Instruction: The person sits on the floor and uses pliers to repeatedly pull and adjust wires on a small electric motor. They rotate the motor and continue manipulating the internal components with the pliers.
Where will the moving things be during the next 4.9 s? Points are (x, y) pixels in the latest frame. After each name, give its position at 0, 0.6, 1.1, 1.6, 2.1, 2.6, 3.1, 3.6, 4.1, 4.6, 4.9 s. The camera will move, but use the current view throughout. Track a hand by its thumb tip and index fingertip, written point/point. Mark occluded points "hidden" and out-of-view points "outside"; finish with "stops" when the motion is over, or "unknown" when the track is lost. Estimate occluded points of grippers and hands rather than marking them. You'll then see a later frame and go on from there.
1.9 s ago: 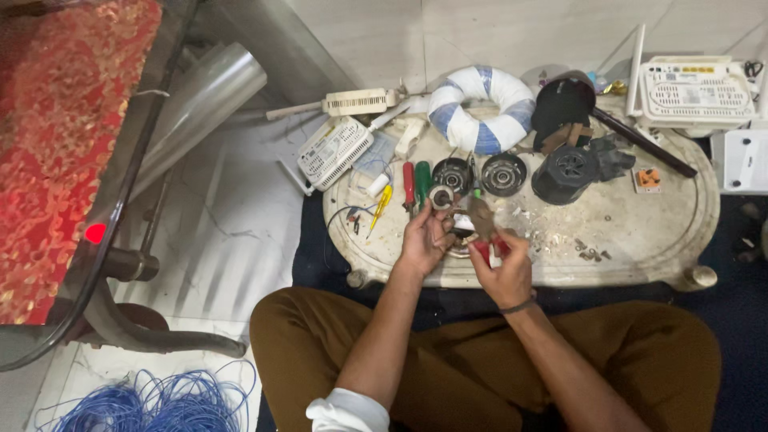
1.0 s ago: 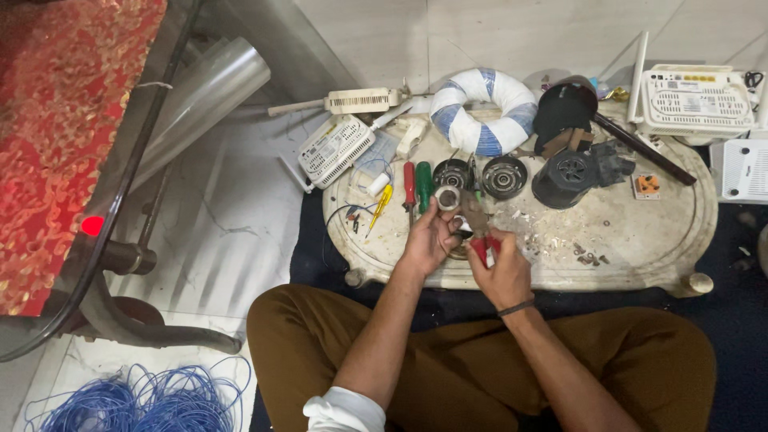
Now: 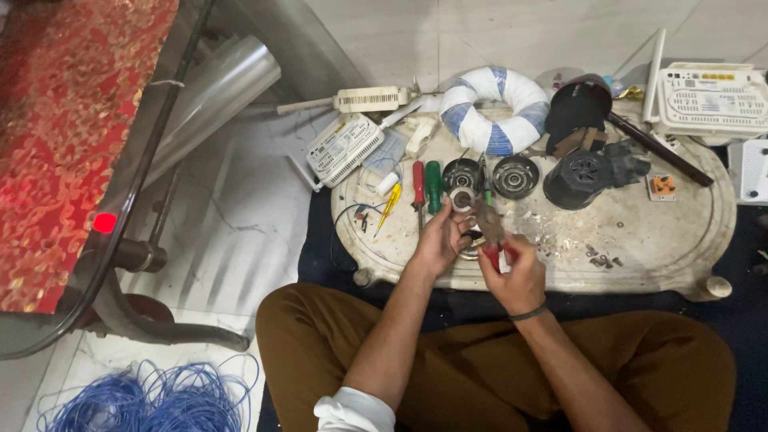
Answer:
red-handled pliers: (493, 239) (486, 241) (487, 241) (478, 247) (475, 244) (473, 246) (477, 245) (484, 243) (481, 244) (479, 249) (470, 252)
small cylindrical motor rotor: (462, 199) (462, 198) (459, 198) (456, 199) (456, 198) (459, 199) (460, 200) (461, 201) (455, 202) (448, 204) (440, 208)
left hand: (446, 197)/(468, 200) (445, 195)/(468, 199) (442, 196)/(466, 198) (439, 198)/(466, 203) (439, 198)/(463, 202) (441, 199)/(469, 202) (443, 198)/(464, 205) (445, 196)/(466, 201) (438, 195)/(465, 196) (434, 195)/(456, 200) (427, 195)/(444, 203)
right hand: (480, 253)/(511, 239) (475, 255)/(501, 236) (474, 256)/(502, 234) (488, 263)/(488, 230) (481, 258)/(488, 226) (474, 260)/(484, 232) (458, 275)/(485, 233) (472, 261)/(493, 228) (471, 261)/(490, 235) (472, 265)/(486, 233) (471, 267)/(479, 236)

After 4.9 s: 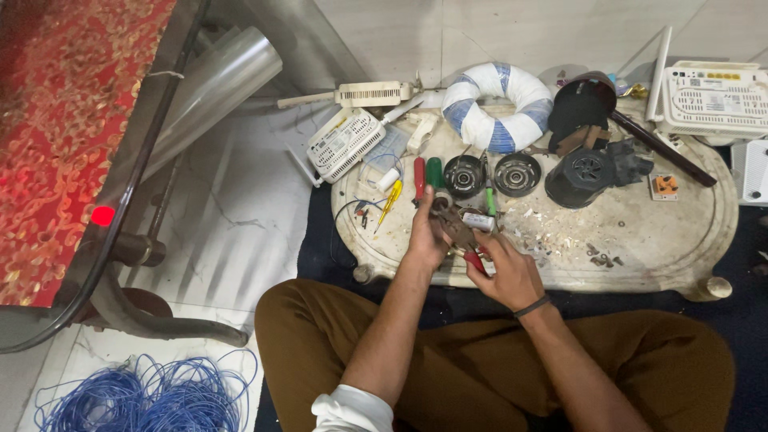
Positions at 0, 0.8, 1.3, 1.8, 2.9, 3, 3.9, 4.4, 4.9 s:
red-handled pliers: (469, 247) (471, 250) (512, 233) (503, 235) (487, 246) (495, 243) (484, 250) (506, 263) (481, 255)
small cylindrical motor rotor: (440, 203) (429, 194) (450, 197) (449, 198) (464, 211) (466, 210) (454, 209) stops
left hand: (427, 189)/(444, 197) (407, 186)/(443, 185) (442, 193)/(456, 187) (451, 199)/(456, 184) (465, 217)/(447, 170) (463, 219)/(448, 171) (460, 213)/(442, 168) stops
right hand: (470, 262)/(479, 232) (471, 262)/(479, 235) (496, 242)/(515, 218) (487, 246)/(509, 221) (478, 256)/(509, 216) (481, 255)/(519, 215) (475, 261)/(499, 228) (489, 264)/(518, 240) (471, 265)/(491, 227)

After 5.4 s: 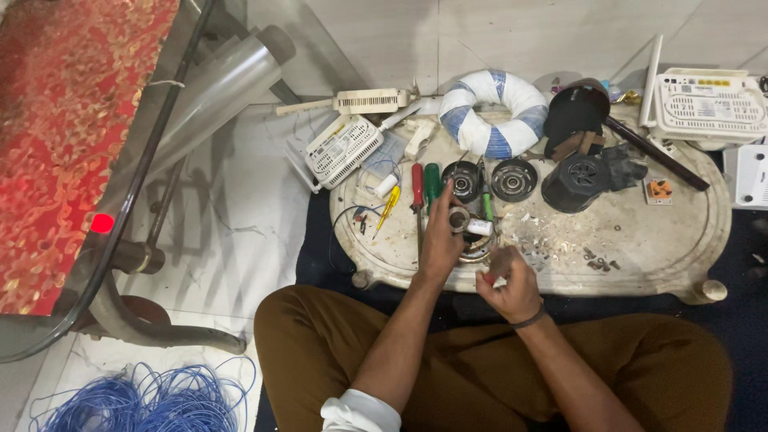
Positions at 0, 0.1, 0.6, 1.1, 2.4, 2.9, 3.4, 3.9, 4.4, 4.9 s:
red-handled pliers: (498, 270) (477, 243) (516, 283) (502, 266) (501, 248) (506, 250) (504, 245) (490, 246) (522, 268) (494, 263)
small cylindrical motor rotor: (457, 220) (458, 217) (456, 220) (455, 216) (476, 228) (480, 232) (485, 229) (458, 213) stops
left hand: (458, 228)/(449, 181) (460, 233)/(450, 181) (458, 222)/(448, 179) (458, 218)/(443, 177) (477, 239)/(482, 202) (484, 238)/(491, 224) (482, 234)/(486, 220) (464, 216)/(459, 203) (460, 217)/(455, 202) (463, 219)/(460, 206)
right hand: (474, 268)/(490, 262) (477, 263)/(491, 236) (483, 280)/(504, 253) (477, 267)/(497, 255) (482, 248)/(499, 222) (481, 249)/(501, 225) (477, 252)/(509, 224) (473, 261)/(501, 232) (496, 262)/(510, 256) (479, 264)/(509, 233)

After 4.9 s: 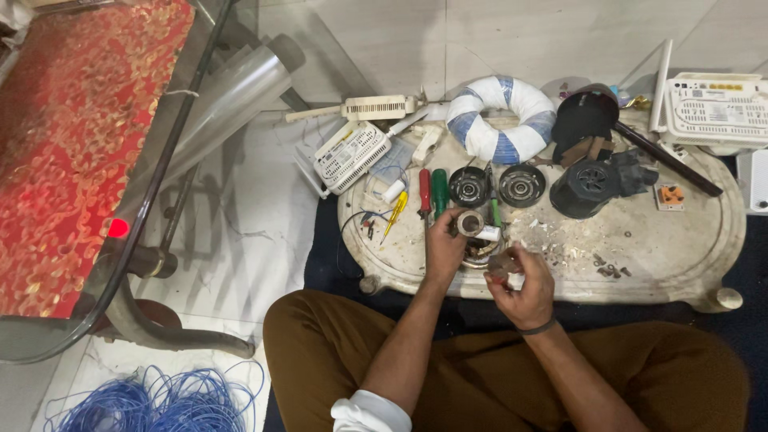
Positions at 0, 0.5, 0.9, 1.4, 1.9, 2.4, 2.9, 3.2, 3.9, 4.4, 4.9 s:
red-handled pliers: (503, 270) (510, 278) (495, 256) (482, 261) (490, 259) (496, 257) (498, 277) (481, 258) (476, 256) (478, 254) (496, 274)
small cylindrical motor rotor: (469, 223) (467, 221) (458, 223) (455, 222) (453, 222) (456, 223) stops
left hand: (472, 226)/(469, 213) (473, 225)/(465, 208) (466, 220)/(457, 208) (461, 225)/(454, 208) (464, 223)/(452, 208) (480, 223)/(453, 207) (480, 228)/(467, 211) stops
right hand: (487, 271)/(518, 241) (485, 277)/(512, 254) (481, 269)/(507, 242) (473, 278)/(494, 251) (478, 276)/(500, 249) (481, 274)/(504, 251) (476, 280)/(501, 261) (474, 279)/(493, 255) (472, 275)/(489, 251) (473, 274)/(489, 253) (479, 277)/(492, 259)

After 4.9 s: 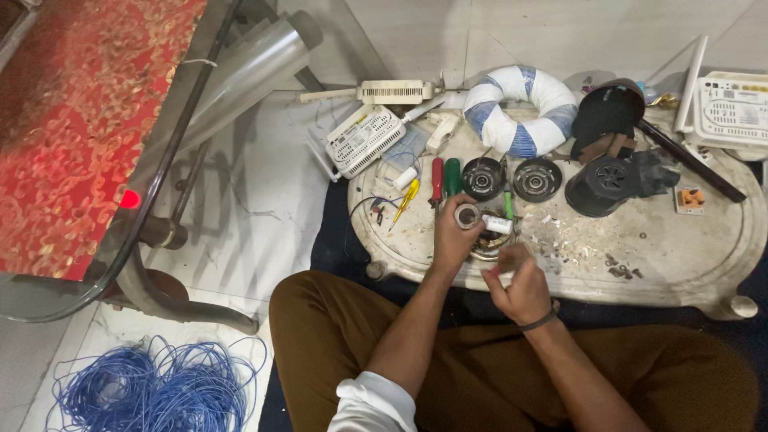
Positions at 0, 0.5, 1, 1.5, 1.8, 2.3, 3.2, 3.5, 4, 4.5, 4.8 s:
red-handled pliers: (504, 266) (509, 287) (497, 255) (481, 254) (495, 296) (498, 276) (528, 244) (524, 253) (525, 251) (541, 248) (544, 246)
small cylindrical motor rotor: (467, 216) (464, 216) (463, 216) (462, 215) (465, 215) (458, 214) (441, 204) (453, 212) (492, 230) (502, 234) (500, 232)
left hand: (483, 222)/(473, 202) (480, 221)/(469, 201) (479, 219)/(466, 201) (483, 228)/(468, 201) (482, 217)/(469, 198) (476, 214)/(463, 197) (430, 192)/(442, 189) (444, 201)/(467, 207) (487, 208)/(530, 211) (493, 216)/(533, 218) (485, 212)/(520, 213)
right hand: (486, 269)/(501, 251) (485, 281)/(511, 263) (481, 270)/(506, 249) (476, 274)/(492, 251) (476, 287)/(495, 271) (474, 278)/(501, 258) (504, 250)/(524, 248) (500, 254)/(518, 235) (501, 252)/(515, 233) (517, 244)/(533, 238) (519, 242)/(532, 232)

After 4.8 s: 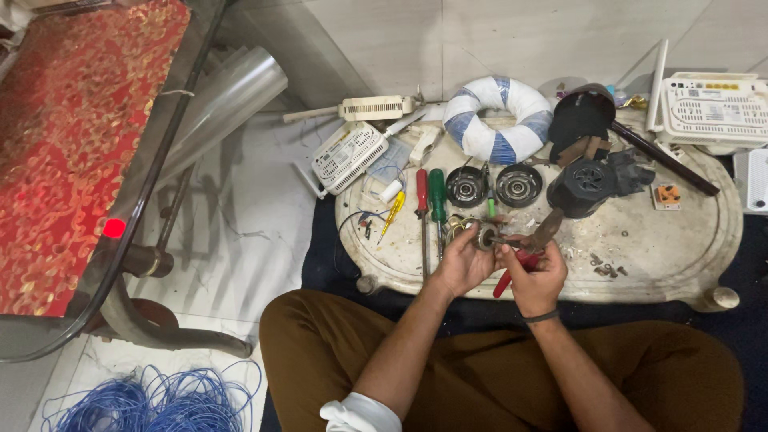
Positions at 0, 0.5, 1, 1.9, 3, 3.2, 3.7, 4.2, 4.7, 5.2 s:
red-handled pliers: (530, 250) (535, 250) (550, 248) (491, 260) (489, 252) (511, 285) (506, 272) (494, 263) (512, 294) (478, 263)
small cylindrical motor rotor: (487, 238) (495, 240) (505, 245) (448, 213) (462, 214) stops
left hand: (472, 220)/(506, 218) (478, 223)/(498, 232) (500, 245)/(505, 236) (433, 204)/(465, 205) (445, 205)/(478, 206) (448, 205)/(478, 208) (443, 205)/(477, 208) (439, 203)/(474, 203) (445, 206)/(478, 206) (445, 207)/(479, 205)
right hand: (506, 247)/(518, 237) (510, 246)/(524, 238) (523, 240)/(539, 238) (479, 270)/(506, 235) (474, 268)/(500, 262) (476, 275)/(511, 262) (476, 266)/(507, 252) (476, 265)/(501, 263) (472, 282)/(512, 264) (474, 269)/(492, 258)

